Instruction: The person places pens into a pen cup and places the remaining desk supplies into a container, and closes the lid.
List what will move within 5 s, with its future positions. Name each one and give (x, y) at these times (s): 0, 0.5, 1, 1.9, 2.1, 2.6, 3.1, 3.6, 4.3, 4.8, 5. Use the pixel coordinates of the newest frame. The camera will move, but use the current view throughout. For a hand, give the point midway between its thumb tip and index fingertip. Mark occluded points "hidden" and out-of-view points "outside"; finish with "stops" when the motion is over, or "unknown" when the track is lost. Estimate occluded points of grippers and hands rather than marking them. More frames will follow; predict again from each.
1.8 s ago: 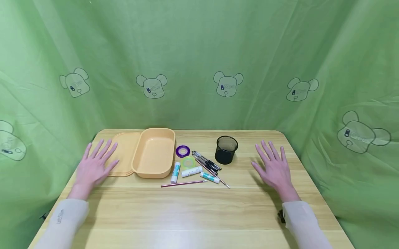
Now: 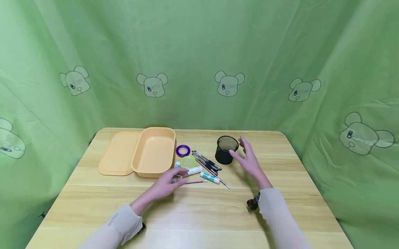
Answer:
red striped pencil with white eraser: (186, 183) (186, 183) (187, 182) (187, 185) (187, 185) (187, 185) (187, 185) (187, 185) (188, 183) (189, 177) (192, 172)
left hand: (197, 176) (200, 178) (200, 181) (199, 183) (199, 184) (199, 184) (198, 183) (197, 183) (200, 181) (202, 174) (204, 171)

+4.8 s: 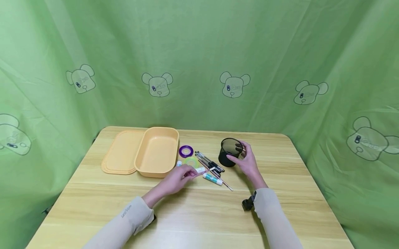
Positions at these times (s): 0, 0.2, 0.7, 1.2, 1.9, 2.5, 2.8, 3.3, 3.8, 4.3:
red striped pencil with white eraser: (192, 178) (195, 173) (196, 163) (200, 154) (213, 142) (220, 134) (219, 132) (222, 133) stops
left hand: (205, 176) (207, 172) (208, 162) (213, 150) (226, 138) (232, 132) stops

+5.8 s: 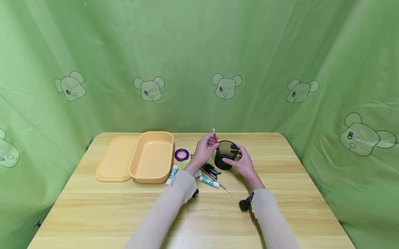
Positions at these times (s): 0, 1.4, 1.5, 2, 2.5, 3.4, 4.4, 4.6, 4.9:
left hand: (227, 141) (216, 143) (214, 144) (211, 156) (210, 161) (212, 164) (213, 167) stops

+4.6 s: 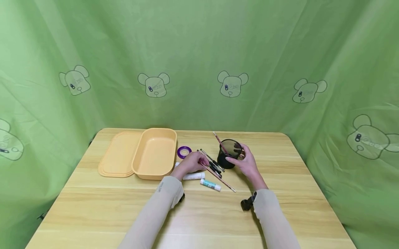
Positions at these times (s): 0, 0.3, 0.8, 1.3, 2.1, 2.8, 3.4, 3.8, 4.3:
red striped pencil with white eraser: (216, 175) (219, 176) (220, 177) (221, 174) (222, 171) (222, 169) (220, 163) (216, 157) (217, 151)
left hand: (217, 166) (217, 167) (217, 168) (218, 168) (219, 163) (222, 158) (219, 151) (212, 145) (210, 142)

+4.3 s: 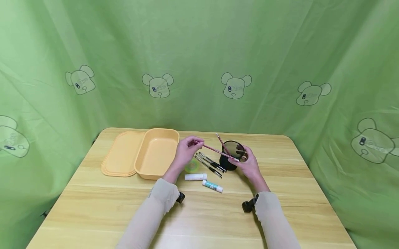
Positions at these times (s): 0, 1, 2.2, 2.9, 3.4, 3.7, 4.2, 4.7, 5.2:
red striped pencil with white eraser: (219, 152) (220, 160) (208, 137) (202, 138) (203, 138) (202, 138) (201, 139) (202, 139) (205, 138)
left hand: (213, 142) (217, 160) (212, 150) (214, 149) (213, 145) (213, 146) (214, 145) (216, 145) (218, 142)

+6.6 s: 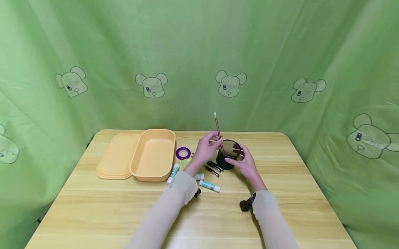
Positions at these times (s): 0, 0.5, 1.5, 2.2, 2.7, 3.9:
red striped pencil with white eraser: (219, 134) (221, 136) (221, 144) stops
left hand: (232, 139) (232, 140) (232, 141) (231, 142) (228, 143) (216, 155)

